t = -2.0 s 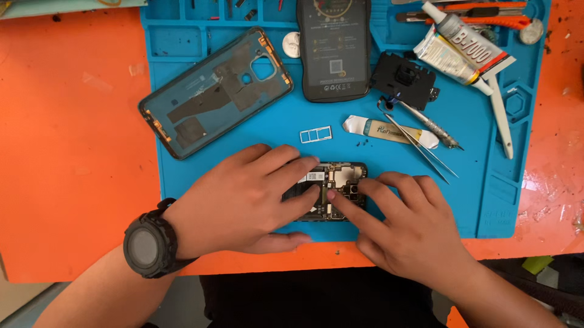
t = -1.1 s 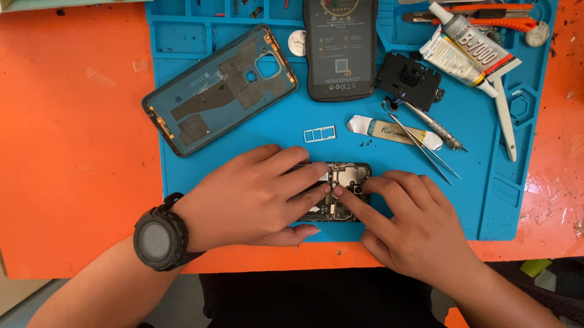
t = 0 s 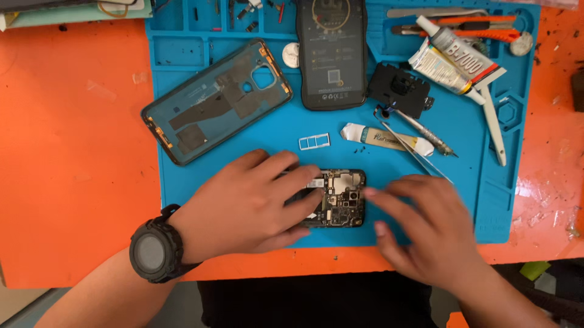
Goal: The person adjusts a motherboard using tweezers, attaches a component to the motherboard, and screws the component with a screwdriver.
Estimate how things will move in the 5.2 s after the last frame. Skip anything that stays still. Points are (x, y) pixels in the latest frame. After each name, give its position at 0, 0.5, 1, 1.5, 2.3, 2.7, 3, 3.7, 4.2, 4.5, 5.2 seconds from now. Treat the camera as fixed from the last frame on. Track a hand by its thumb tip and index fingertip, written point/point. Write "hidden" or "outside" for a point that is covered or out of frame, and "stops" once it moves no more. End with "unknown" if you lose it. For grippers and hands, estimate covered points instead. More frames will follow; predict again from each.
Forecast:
left hand: (310, 231)/(314, 196) (313, 260)/(335, 215) (316, 270)/(349, 217) (319, 268)/(350, 215) (316, 263)/(348, 213) (318, 265)/(351, 214) (317, 263)/(349, 215) (319, 265)/(350, 215) stops
right hand: (377, 223)/(367, 193) (377, 236)/(363, 216) (381, 231)/(356, 211) (383, 230)/(360, 213) (376, 230)/(357, 210) (370, 239)/(357, 210) (368, 240)/(358, 213) (376, 238)/(362, 213) (376, 235)/(360, 211) (378, 234)/(361, 213) (381, 232)/(362, 213)

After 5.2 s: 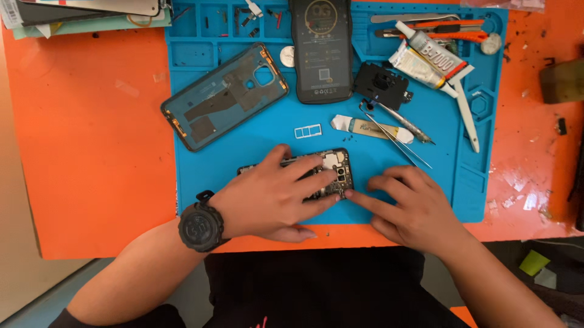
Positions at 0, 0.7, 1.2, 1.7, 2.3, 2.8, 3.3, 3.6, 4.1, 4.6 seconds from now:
opened phone with exposed motherboard: (297, 180) (297, 180) (297, 179) (297, 179) (296, 179) (297, 180) (300, 186) (301, 190) (319, 121) (309, 140)
left hand: (314, 238)/(338, 195) (315, 239)/(338, 193) (314, 235)/(336, 194) (315, 235)/(334, 196) (316, 240)/(334, 196) (314, 243)/(335, 196) (311, 217)/(310, 149) (321, 211)/(318, 155) (307, 136)/(296, 79) (311, 145)/(291, 86)
right hand: (367, 210)/(350, 194) (364, 207)/(348, 192) (363, 210)/(349, 194) (364, 211)/(349, 194) (369, 219)/(350, 193) (366, 215)/(351, 194) (371, 199)/(381, 174) (355, 203)/(385, 153) (330, 170)/(338, 136) (328, 190)/(330, 151)

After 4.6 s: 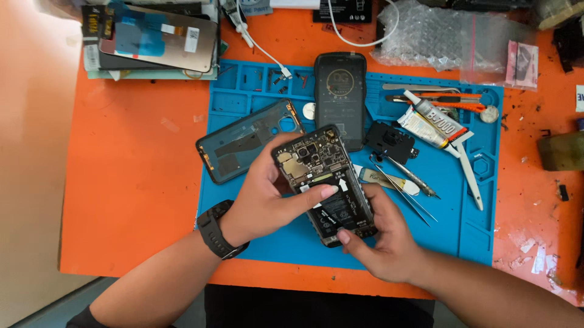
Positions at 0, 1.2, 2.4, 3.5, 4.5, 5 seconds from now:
opened phone with exposed motherboard: (325, 186) (348, 225) stops
left hand: (327, 191)/(314, 139) (355, 234)/(355, 202) (356, 235)/(357, 194) (357, 232)/(357, 186) (354, 234)/(357, 197) (355, 236)/(359, 205)
right hand: (339, 233)/(343, 197) (370, 201)/(347, 186) (373, 202)/(347, 189) (370, 209)/(344, 174) (373, 202)/(345, 188) (372, 201)/(347, 195)

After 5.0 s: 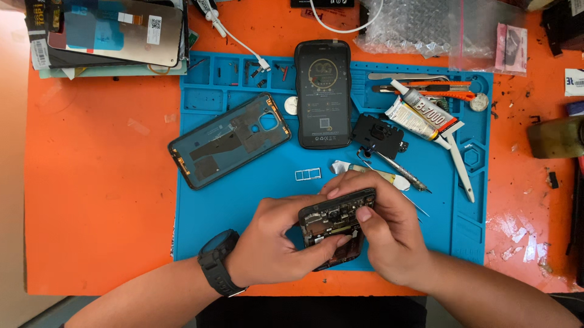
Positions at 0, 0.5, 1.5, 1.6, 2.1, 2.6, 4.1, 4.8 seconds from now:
opened phone with exposed motherboard: (335, 228) (336, 229) (336, 231) (336, 232) (335, 232) (334, 231) (322, 217) (328, 218)
left hand: (344, 241)/(347, 207) (342, 244)/(346, 204) (341, 249)/(344, 211) (340, 248)/(343, 209) (342, 248)/(344, 214) (342, 240)/(346, 203) (329, 223)/(319, 196) (338, 225)/(325, 199)
right hand: (361, 204)/(334, 197) (361, 209)/(336, 199) (363, 216)/(338, 206) (362, 217)/(337, 207) (367, 219)/(334, 202) (365, 205)/(332, 190) (340, 192)/(339, 185) (343, 202)/(338, 190)

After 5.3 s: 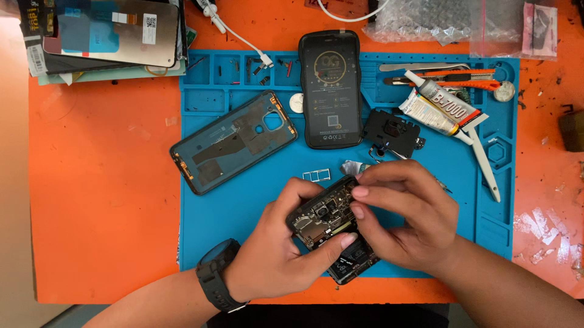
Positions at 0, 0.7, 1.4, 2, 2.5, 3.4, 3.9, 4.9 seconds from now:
opened phone with exposed motherboard: (338, 230) (303, 220) (292, 220) (301, 230) (304, 232) (305, 231) (303, 233) (301, 237)
pointed metal tweezers: (412, 194) (412, 194) (474, 199) (417, 230) (416, 243) (420, 245) (412, 250) (408, 266)
left hand: (348, 238)/(330, 208) (316, 196)/(318, 173) (322, 209)/(336, 189) (322, 216)/(343, 187) (325, 216)/(348, 193) (325, 216)/(352, 198) (325, 213)/(341, 199) (320, 211)/(332, 207)
right hand: (355, 204)/(359, 190) (435, 189)/(457, 156) (445, 202)/(477, 177) (388, 228)/(397, 219) (377, 245)/(383, 229) (381, 258)/(382, 230) (389, 263)/(379, 234) (378, 272)/(367, 238)

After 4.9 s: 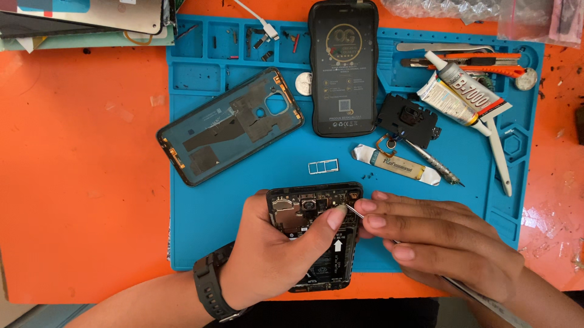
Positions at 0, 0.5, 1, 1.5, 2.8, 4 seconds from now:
pointed metal tweezers: (443, 274) (441, 272) (441, 273) (443, 280) (436, 284) (430, 286)
left hand: (339, 208)/(349, 202) (338, 211)/(341, 220) (339, 212)/(353, 203) (342, 211)/(343, 211) (344, 211)/(343, 226) (341, 214)/(335, 236)
right hand: (397, 273)/(391, 240) (393, 268)/(391, 244) (396, 272)/(394, 244) (398, 274)/(390, 246) (423, 310)/(384, 257) outside/(385, 262)

